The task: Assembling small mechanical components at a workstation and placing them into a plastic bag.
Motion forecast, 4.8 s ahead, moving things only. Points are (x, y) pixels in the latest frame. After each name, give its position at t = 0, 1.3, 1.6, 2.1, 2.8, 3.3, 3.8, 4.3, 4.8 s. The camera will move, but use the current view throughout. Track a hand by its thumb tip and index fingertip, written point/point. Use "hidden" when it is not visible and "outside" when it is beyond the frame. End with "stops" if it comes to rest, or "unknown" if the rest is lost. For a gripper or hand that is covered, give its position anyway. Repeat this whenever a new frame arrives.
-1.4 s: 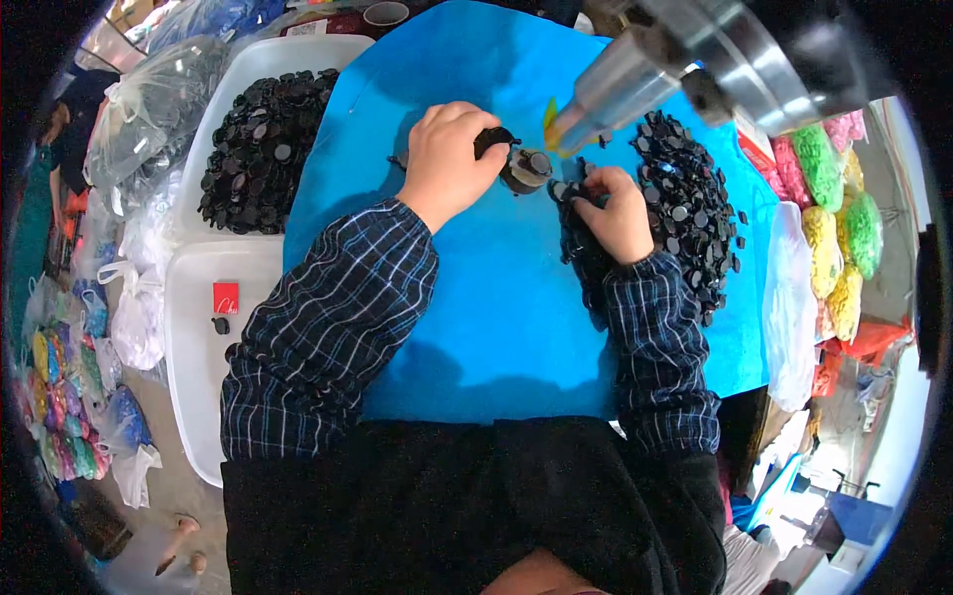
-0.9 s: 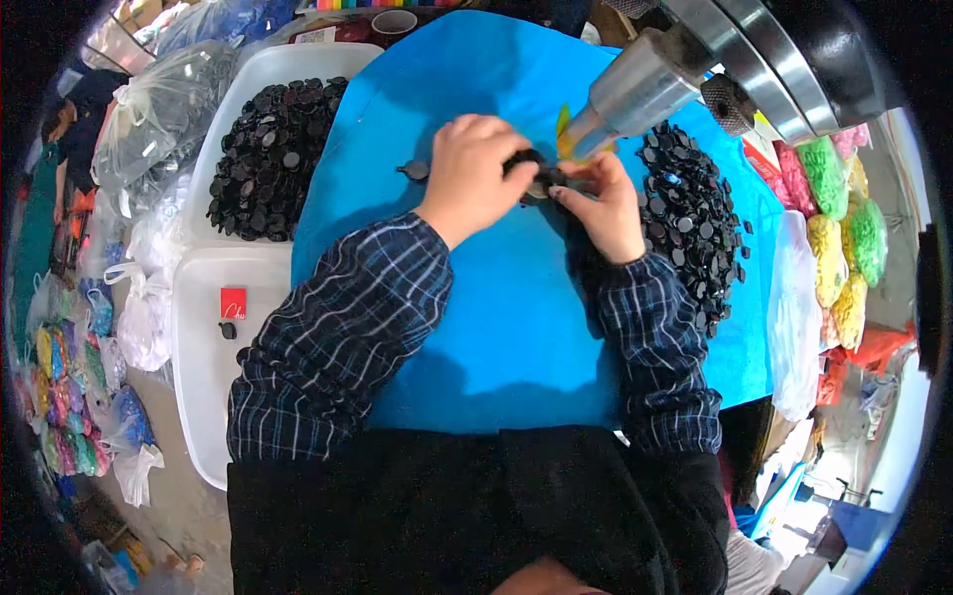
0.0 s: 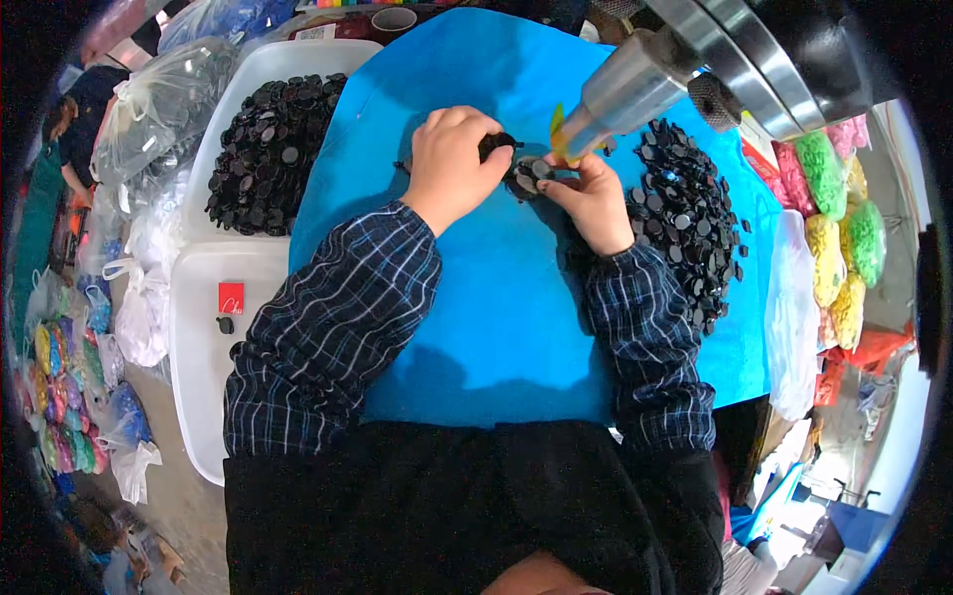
black plastic disc: hidden (583, 218) (577, 182) hidden hidden hidden hidden hidden hidden
black plastic disc: hidden hidden hidden hidden (577, 226) (543, 170) hidden hidden hidden
black plastic disc: hidden hidden hidden hidden hidden hidden (563, 224) (541, 167) hidden
left hand: (509, 158)/(501, 139) (506, 153)/(500, 133) (526, 170)/(523, 151) (506, 152)/(501, 136) (506, 154)/(500, 136) (514, 161)/(511, 143) (514, 157)/(512, 138) (508, 151)/(501, 133) (513, 151)/(507, 130)
right hand: (554, 185)/(558, 162) (586, 230)/(568, 197) (586, 197)/(591, 169) (571, 224)/(581, 206) (576, 223)/(581, 207) (556, 187)/(571, 170) (570, 241)/(570, 218) (585, 198)/(584, 169) (591, 214)/(592, 195)

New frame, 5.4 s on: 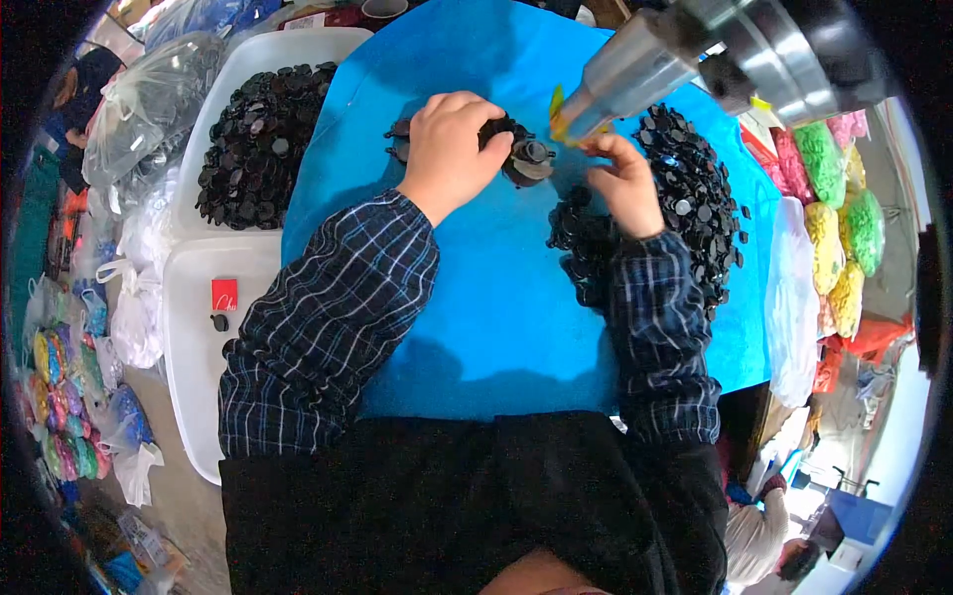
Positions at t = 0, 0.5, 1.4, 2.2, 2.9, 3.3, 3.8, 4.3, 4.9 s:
left hand: (504, 139)/(497, 119) (518, 146)/(516, 125) (520, 155)/(520, 133) (520, 155)/(517, 135) (525, 155)/(522, 135) (504, 140)/(498, 121) (507, 145)/(502, 119) (519, 149)/(513, 130) (527, 159)/(522, 132)
right hand: (577, 172)/(580, 148) (577, 185)/(585, 154) (553, 174)/(575, 137) (566, 173)/(578, 155) (555, 188)/(568, 155) (596, 146)/(603, 118) (595, 174)/(596, 163) (577, 160)/(589, 143) (587, 158)/(592, 152)

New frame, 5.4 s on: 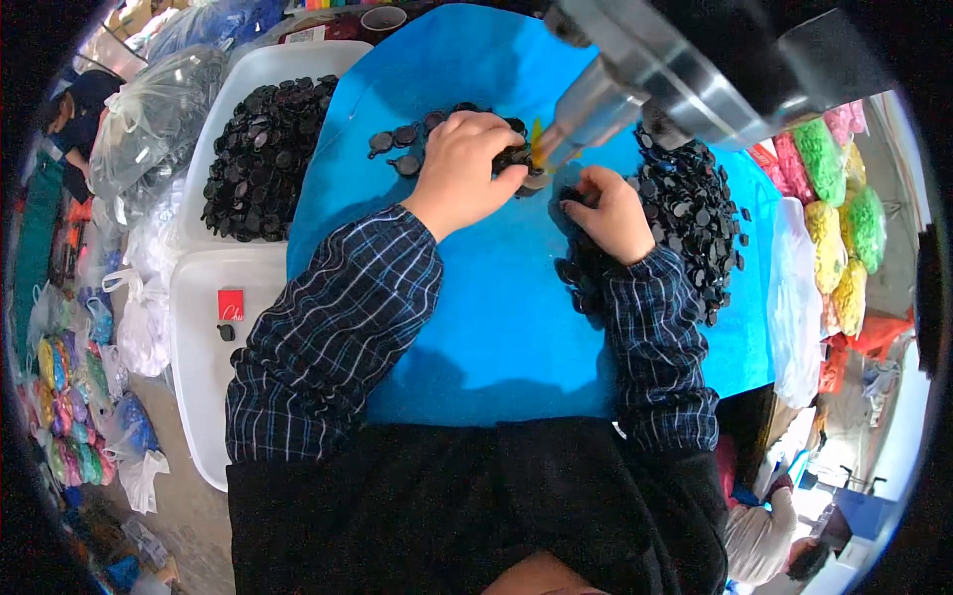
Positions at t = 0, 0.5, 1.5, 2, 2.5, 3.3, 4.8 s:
black plastic disc: (570, 196) (552, 169) (531, 162) (531, 162) (531, 162) (502, 142) hidden
left hand: (518, 169)/(515, 146) (520, 164)/(518, 139) (479, 173)/(501, 145) (450, 211)/(460, 172) (442, 169)/(437, 147) (509, 154)/(500, 136) (501, 150)/(493, 132)
right hand: (570, 199)/(586, 186) (561, 181)/(568, 162) (541, 557)/(538, 568) (548, 279)/(572, 237) (612, 174)/(613, 157) (574, 169)/(579, 140) (559, 209)/(568, 187)

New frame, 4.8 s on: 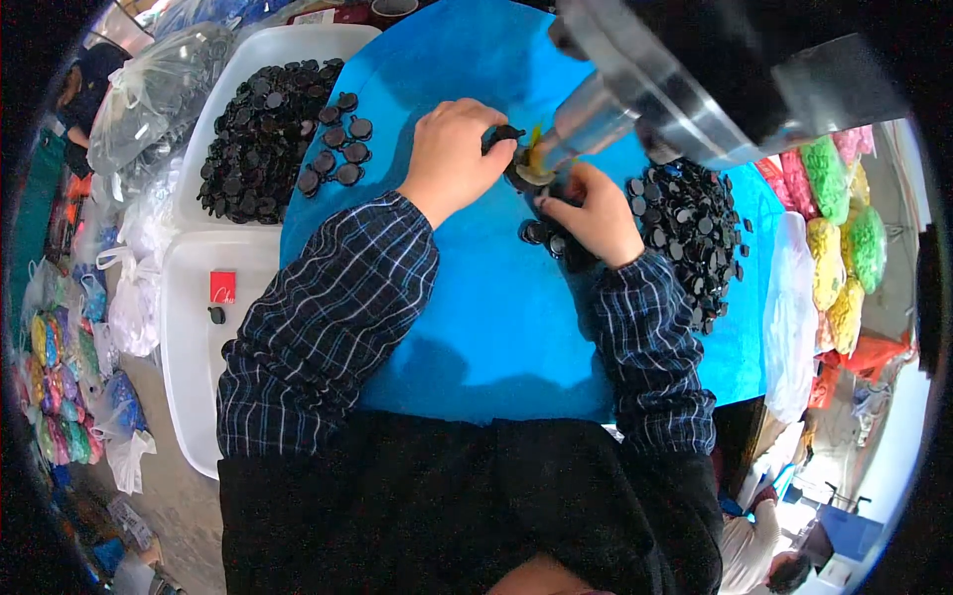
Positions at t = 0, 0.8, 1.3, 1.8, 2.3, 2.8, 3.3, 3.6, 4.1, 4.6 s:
black plastic disc: hidden (554, 217) (546, 164) hidden hidden hidden hidden hidden hidden hidden
black plastic disc: hidden hidden hidden hidden hidden (551, 164) (530, 149) (516, 139) hidden hidden
black plastic disc: hidden hidden hidden hidden hidden hidden (572, 214) (548, 165) hidden hidden
black plastic disc: hidden hidden hidden hidden hidden hidden hidden hidden (577, 230) (544, 159)
left hand: (506, 143)/(499, 125) (508, 142)/(501, 124) (520, 153)/(520, 134) (515, 152)/(512, 133) (507, 142)/(500, 122) (523, 158)/(521, 138) (517, 151)/(513, 130) (522, 153)/(517, 133) (514, 148)/(511, 127) (512, 146)/(503, 126)
right hand: (561, 207)/(571, 185) (554, 216)/(561, 190) (555, 177)/(568, 152) (576, 197)/(582, 178) (570, 201)/(574, 182) (557, 180)/(571, 155) (582, 222)/(585, 205) (568, 181)/(576, 159) (585, 241)/(578, 222) (570, 176)/(578, 163)

